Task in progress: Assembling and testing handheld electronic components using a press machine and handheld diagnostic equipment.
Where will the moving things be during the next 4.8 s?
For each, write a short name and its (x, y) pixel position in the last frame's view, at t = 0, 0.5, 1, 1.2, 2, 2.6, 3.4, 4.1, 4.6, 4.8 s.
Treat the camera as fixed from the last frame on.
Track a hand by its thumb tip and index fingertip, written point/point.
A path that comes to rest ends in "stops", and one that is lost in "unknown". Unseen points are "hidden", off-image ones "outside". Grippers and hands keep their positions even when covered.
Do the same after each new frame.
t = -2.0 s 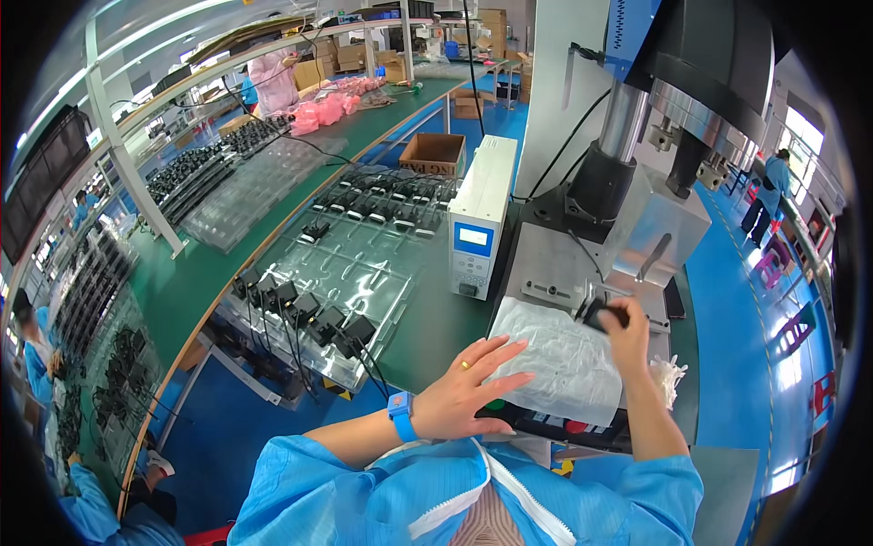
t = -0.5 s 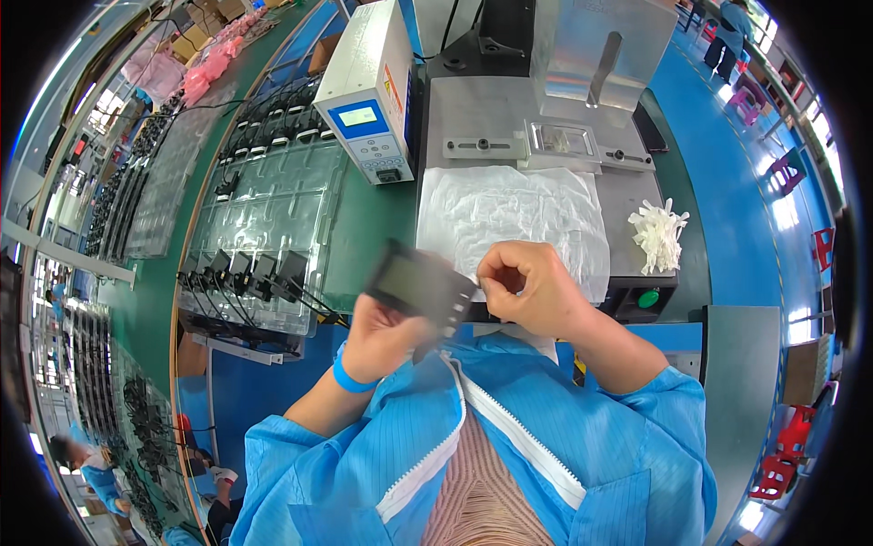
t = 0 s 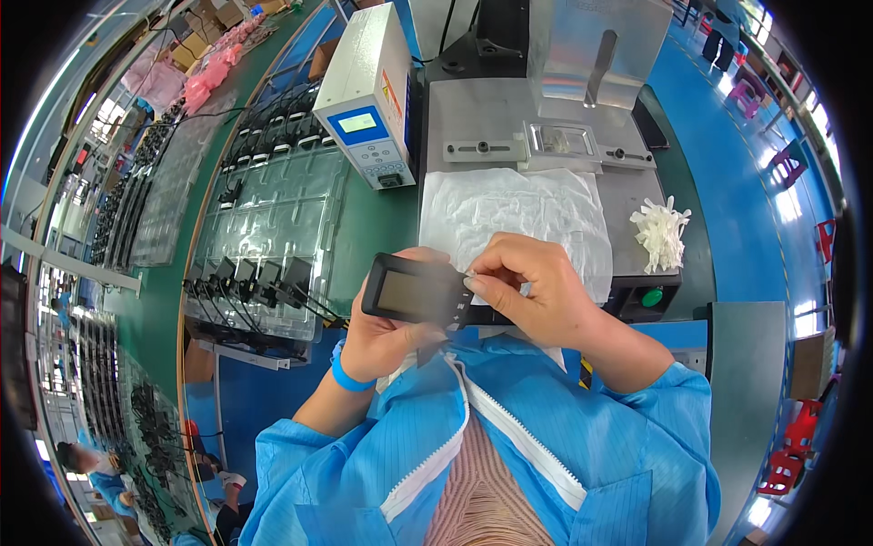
black display unit with cable: (416, 291) (424, 293) (351, 242) (302, 254) (154, 257) (201, 240) (192, 254) stops
black display unit with cable: (231, 194) (231, 194) (231, 194) (231, 194) (231, 194) (231, 194) (223, 178) (410, 359) (541, 308) (536, 316)
left hand: (444, 335)/(435, 267) (439, 336)/(439, 270) (368, 248)/(380, 236) (349, 266)/(351, 229) (193, 259)/(163, 234) (215, 243)/(204, 243) (235, 181)/(224, 184) (384, 401)/(418, 349) (482, 351)/(492, 314) (499, 363)/(499, 310)
right hand: (476, 286)/(479, 276) (476, 297)/(484, 305) (577, 300)/(578, 307) (713, 223)/(713, 214) (680, 237)/(682, 220) (711, 256)/(719, 246) (742, 267)/(754, 251) (448, 390)/(438, 363) (576, 291)/(590, 275) (586, 317)/(587, 293)

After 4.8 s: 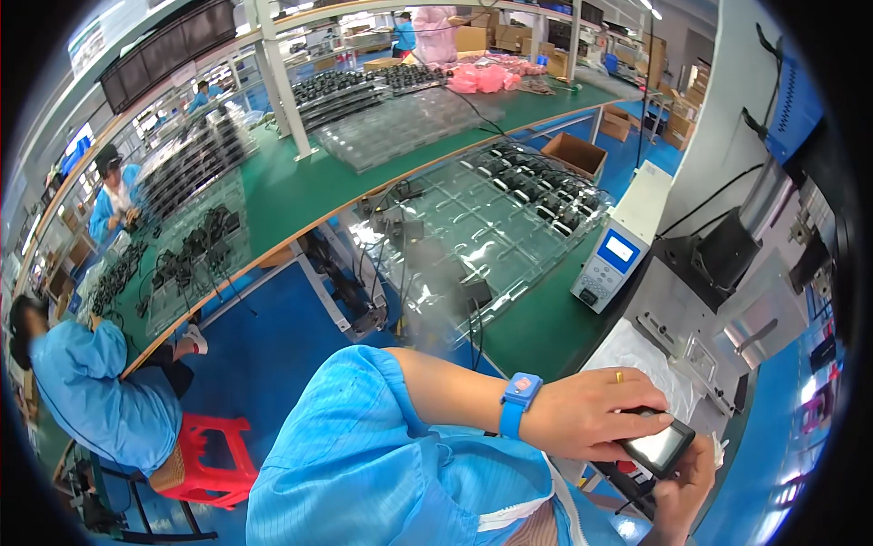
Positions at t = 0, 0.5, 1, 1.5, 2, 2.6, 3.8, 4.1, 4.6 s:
black display unit with cable: (656, 441) (620, 444) (674, 384) (703, 359) (695, 361) (701, 364) hidden hidden hidden
white plastic sheet: (644, 366) (644, 366) (644, 366) (644, 366) (644, 366) (644, 366) (703, 386) (698, 392) (698, 392)
left hand: (621, 455)/(667, 418) (586, 451)/(625, 421) (626, 388)/(666, 370) (684, 359)/(696, 336) (674, 358)/(683, 343) (685, 366)/(692, 350) (591, 392)/(618, 358) (553, 413)/(601, 363) (597, 416)/(635, 365)
right hand: (675, 459)/(671, 453) (687, 464)/(695, 460) (687, 387)/(695, 378) (678, 439)/(690, 428) (670, 442)/(682, 431) (669, 434)/(680, 423) (733, 413)/(750, 400) (663, 508)/(719, 476) (696, 488)/(719, 478)

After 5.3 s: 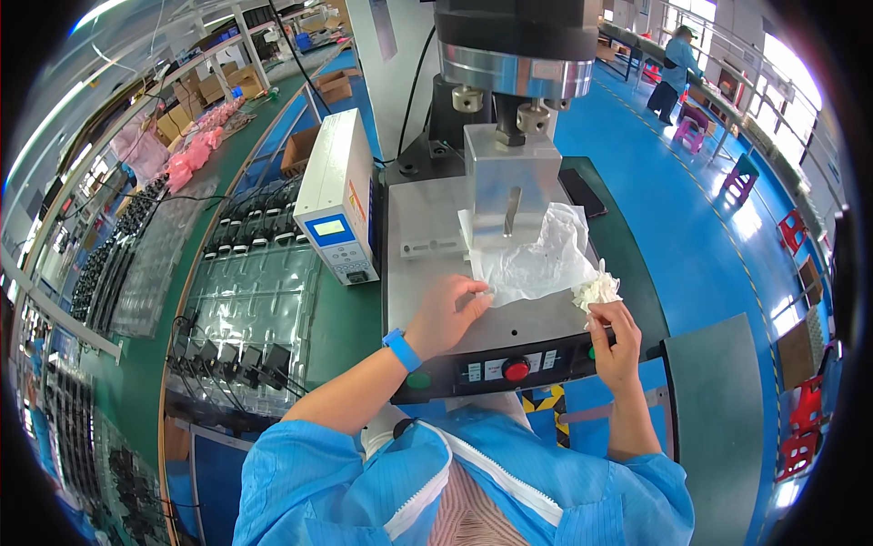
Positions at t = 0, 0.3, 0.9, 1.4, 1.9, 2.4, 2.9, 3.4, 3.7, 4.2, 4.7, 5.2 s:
black display unit with cable: hidden hidden (500, 229) (492, 226) (508, 216) (520, 209) (431, 394) (417, 425) (336, 401) (361, 403) (336, 400) (357, 409)
white plastic sheet: (531, 255) (506, 254) (446, 323) (446, 316) stops
left hand: (489, 305)/(483, 289) (445, 293)/(446, 291) (371, 368)/(367, 356) (415, 387)/(415, 347) (408, 393)/(405, 368) (412, 388)/(405, 369) (424, 423)/(398, 381) (446, 464)/(431, 383) (385, 433)/(360, 376) (400, 453)/(386, 383) (376, 447)/(364, 378) (403, 454)/(379, 388)
right hand: (595, 319)/(594, 309) (589, 317)/(585, 309) (512, 341)/(511, 319) (495, 223)/(500, 204) (505, 193)/(511, 182) (519, 194)/(523, 179) (475, 356)/(461, 353) (436, 394)/(418, 374) (405, 381)/(395, 372) (414, 396)/(408, 390) (418, 394)/(414, 382) (414, 392)/(414, 384)

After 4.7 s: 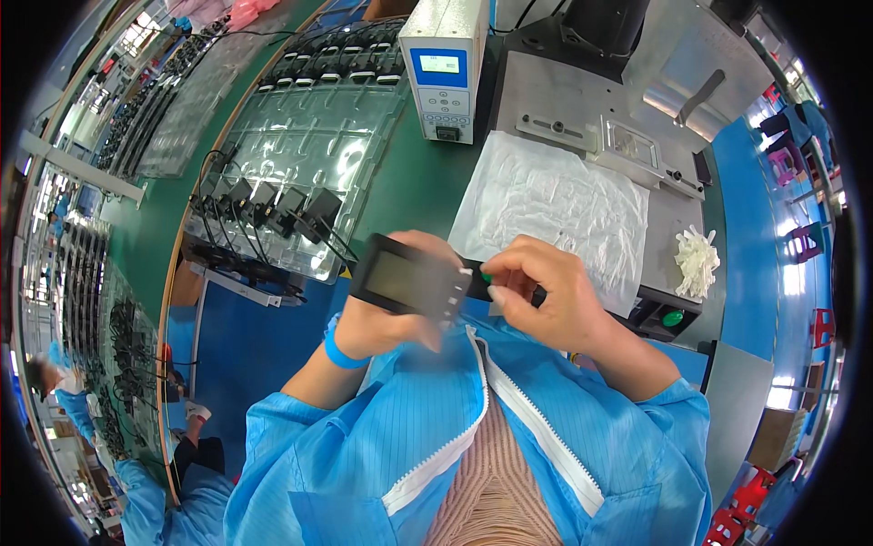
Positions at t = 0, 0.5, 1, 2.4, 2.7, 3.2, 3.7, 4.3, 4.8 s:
black display unit with cable: (412, 281) (426, 297) (357, 239) (231, 147) (235, 156) stops
black display unit with cable: (385, 69) (385, 69) (385, 69) (385, 69) (385, 69) (385, 69) (385, 72) (242, 79) (431, 377)
left hand: (443, 356)/(447, 257) (462, 368)/(458, 275) (371, 252)/(385, 207) (251, 164)/(230, 158) (264, 134)/(243, 128) (400, 70)/(383, 67) (408, 74)/(378, 75) (247, 93)/(293, 88) (446, 296)/(479, 316)
right hand: (500, 295)/(500, 280) (493, 290)/(496, 281) (661, 263)/(661, 261) (655, 285)/(665, 261) (653, 296)/(668, 269) (646, 305)/(662, 277) (641, 300)/(655, 278) (636, 281)/(644, 260) (515, 332)/(535, 266)

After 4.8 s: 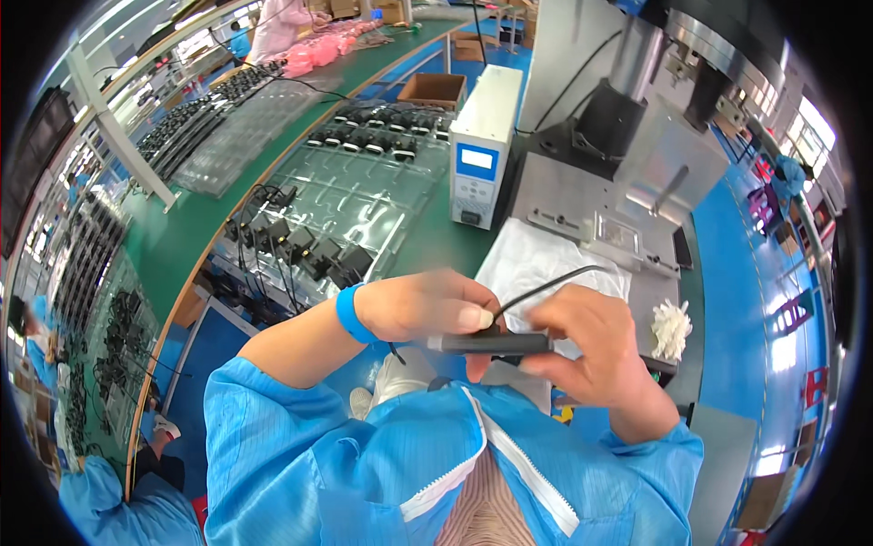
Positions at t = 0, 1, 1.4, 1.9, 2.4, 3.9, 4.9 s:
black display unit with cable: (491, 343) (577, 377) (583, 342) (604, 233) (621, 236) hidden hidden
white plastic sheet: (552, 280) (552, 280) (552, 280) (552, 280) (552, 280) (620, 271) (620, 277)
left hand: (483, 321)/(497, 348) (522, 394)/(562, 347) (529, 363)/(559, 322) (572, 253)/(589, 220) (607, 247)/(604, 222) (484, 260)/(486, 245) (507, 327)/(517, 262)
right hand: (527, 353)/(542, 308) (618, 371)/(626, 365) (623, 305)/(631, 291) (615, 305)/(622, 286) (615, 323)/(622, 308) (671, 273)/(666, 248) (662, 365)/(699, 329)

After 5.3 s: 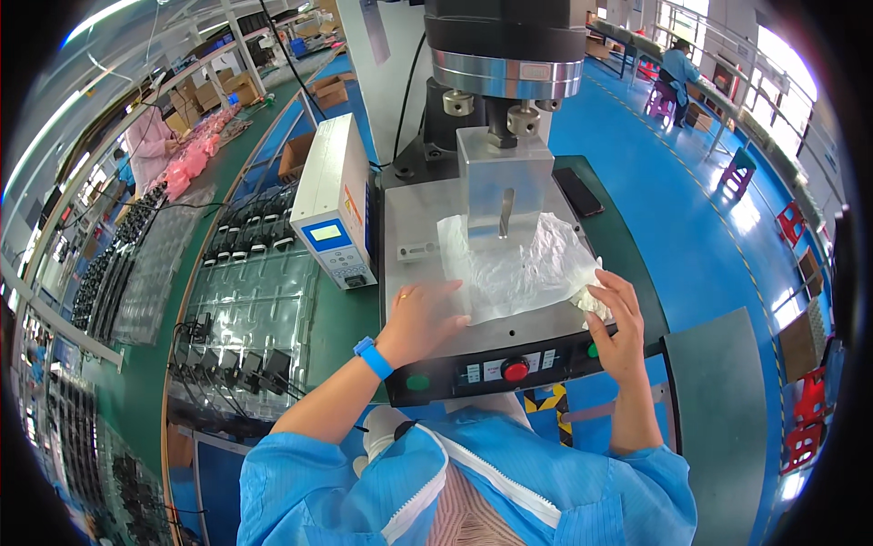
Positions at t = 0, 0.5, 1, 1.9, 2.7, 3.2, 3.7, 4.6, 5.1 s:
black display unit with cable: hidden hidden (495, 229) (498, 225) (496, 274) (407, 418) (386, 382) (352, 360) (285, 358)
white plastic sheet: (517, 265) (512, 266) (459, 328) (448, 321) stops
left hand: (460, 325)/(457, 284) (451, 301)/(454, 290) (380, 368)/(386, 360) (440, 386)/(440, 340) (423, 405)/(411, 359) (432, 447)/(433, 385) (394, 409)/(386, 357) (361, 372)/(341, 331) (284, 362)/(287, 340)
right hand: (590, 314)/(593, 292) (582, 310)/(580, 293) (525, 255)/(523, 233) (491, 199)/(495, 184) (514, 273)/(510, 255) (439, 361)/(427, 348) (443, 383)/(436, 374) (454, 453)/(449, 445) (622, 291)/(614, 281)

